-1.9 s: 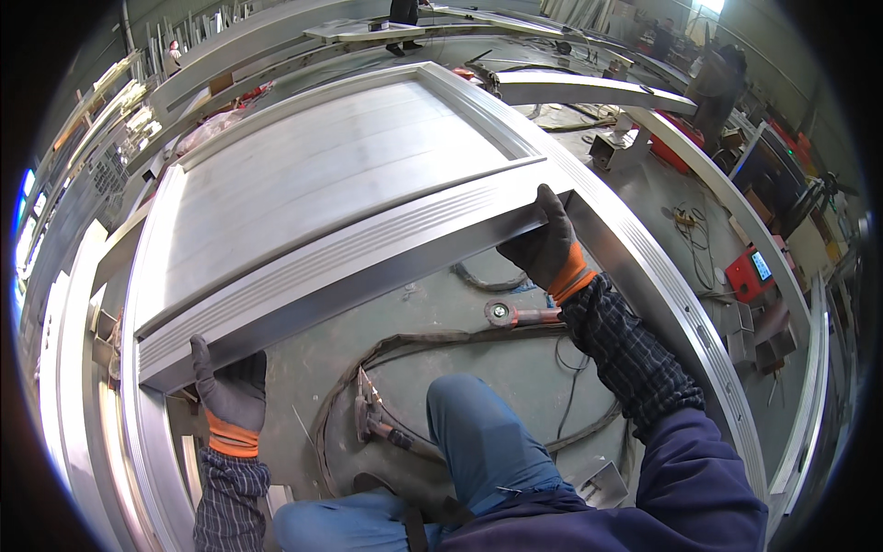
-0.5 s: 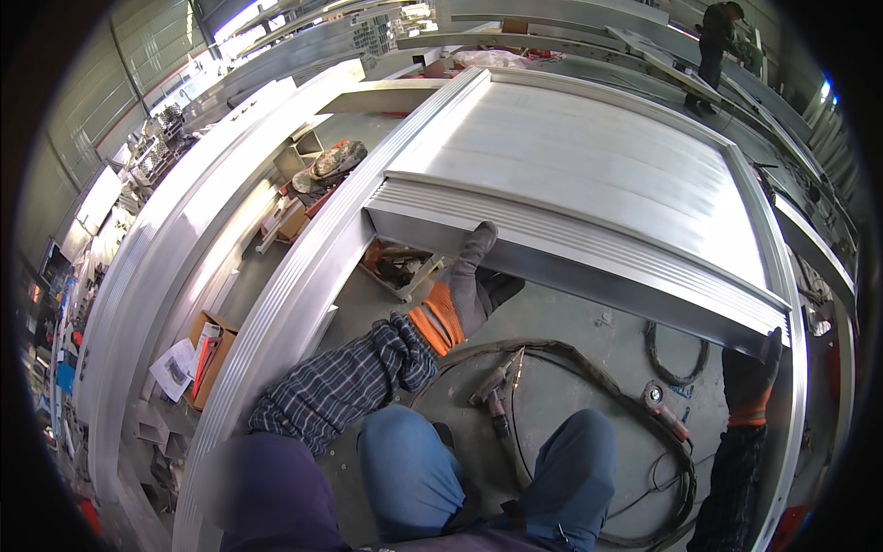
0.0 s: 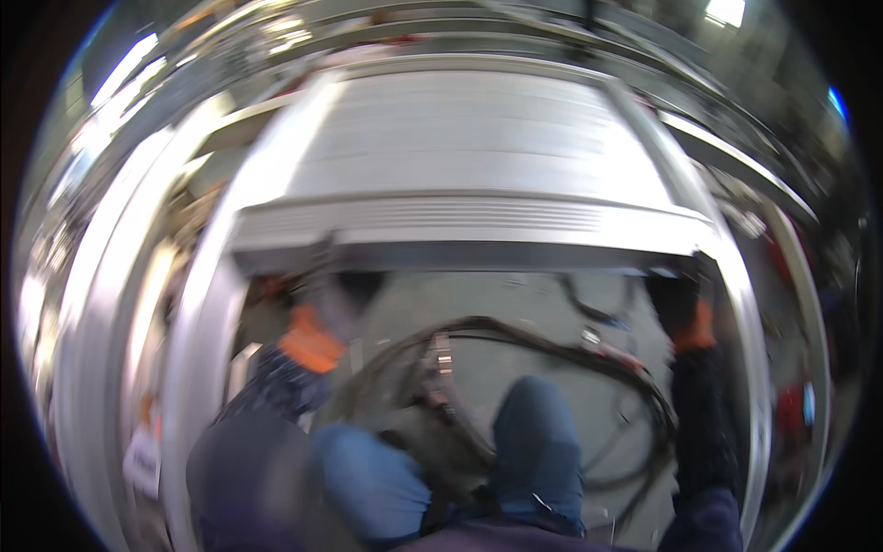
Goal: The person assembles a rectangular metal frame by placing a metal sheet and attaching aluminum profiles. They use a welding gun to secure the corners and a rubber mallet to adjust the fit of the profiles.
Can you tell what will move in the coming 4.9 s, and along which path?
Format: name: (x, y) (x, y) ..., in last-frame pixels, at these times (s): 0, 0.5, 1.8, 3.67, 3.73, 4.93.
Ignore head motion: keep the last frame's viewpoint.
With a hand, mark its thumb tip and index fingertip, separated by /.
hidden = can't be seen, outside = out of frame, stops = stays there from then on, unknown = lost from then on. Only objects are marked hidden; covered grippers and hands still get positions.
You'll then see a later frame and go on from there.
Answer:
ribbed aluminum crossbar profile: (472, 235) (517, 237) (505, 240) (407, 235) (382, 241) (439, 253)
left hand: (328, 239)/(356, 228) (301, 241)/(336, 232) (243, 258)/(211, 206) (242, 274)/(205, 219) (238, 272)/(204, 219) (336, 272)/(327, 269)
right hand: (684, 268)/(657, 265) (688, 251)/(648, 246) (679, 266)/(718, 240) (533, 273)/(516, 218) (530, 268)/(517, 205) (545, 281)/(535, 199)

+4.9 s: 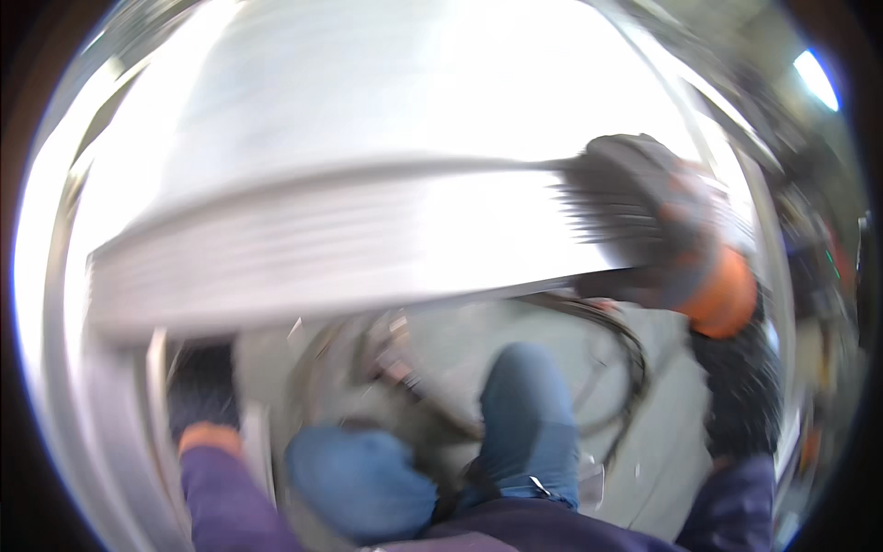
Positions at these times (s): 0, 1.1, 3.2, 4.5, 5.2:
ribbed aluminum crossbar profile: (414, 246) (384, 266) (333, 212) (575, 234) (567, 208)
orange rubber mallet: hidden hidden (406, 366) (448, 341) (609, 336)
left hand: (258, 241)/(248, 238) (209, 266)/(204, 261) (232, 301)/(229, 301) (486, 303)/(504, 152) (453, 288)/(496, 131)
right hand: (587, 282)/(594, 161) (580, 294)/(588, 168) (633, 279)/(640, 164) (414, 305)/(405, 309) (607, 381)/(600, 356)

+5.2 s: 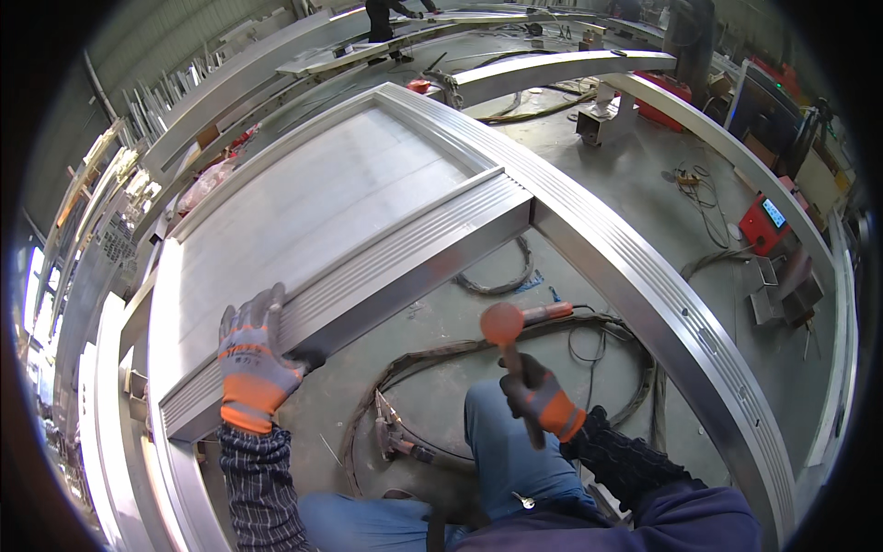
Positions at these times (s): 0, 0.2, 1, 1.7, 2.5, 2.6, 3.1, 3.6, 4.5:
ribbed aluminum crossbar profile: (352, 290) (364, 282) (364, 285) (312, 323) (311, 323) (318, 317) (351, 288) (357, 287) (351, 291)
orange rubber mallet: (508, 342) (544, 321) (514, 267) (338, 458) (247, 470) (321, 457) (503, 298) (500, 280) (498, 260)
left hand: (309, 360)/(277, 287) (330, 349)/(297, 281) (319, 351)/(283, 290) (320, 344)/(299, 280) (317, 344)/(297, 307) (309, 349)/(288, 295) (320, 345)/(293, 281) (320, 345)/(291, 280) (325, 367)/(281, 346)
right hand: (502, 381)/(503, 362) (519, 351)/(524, 351) (481, 296)/(488, 275) (358, 473)/(345, 455) (309, 482)/(289, 464) (346, 467)/(345, 444) (450, 304)/(449, 298) (465, 299)/(466, 292) (466, 276)/(471, 282)

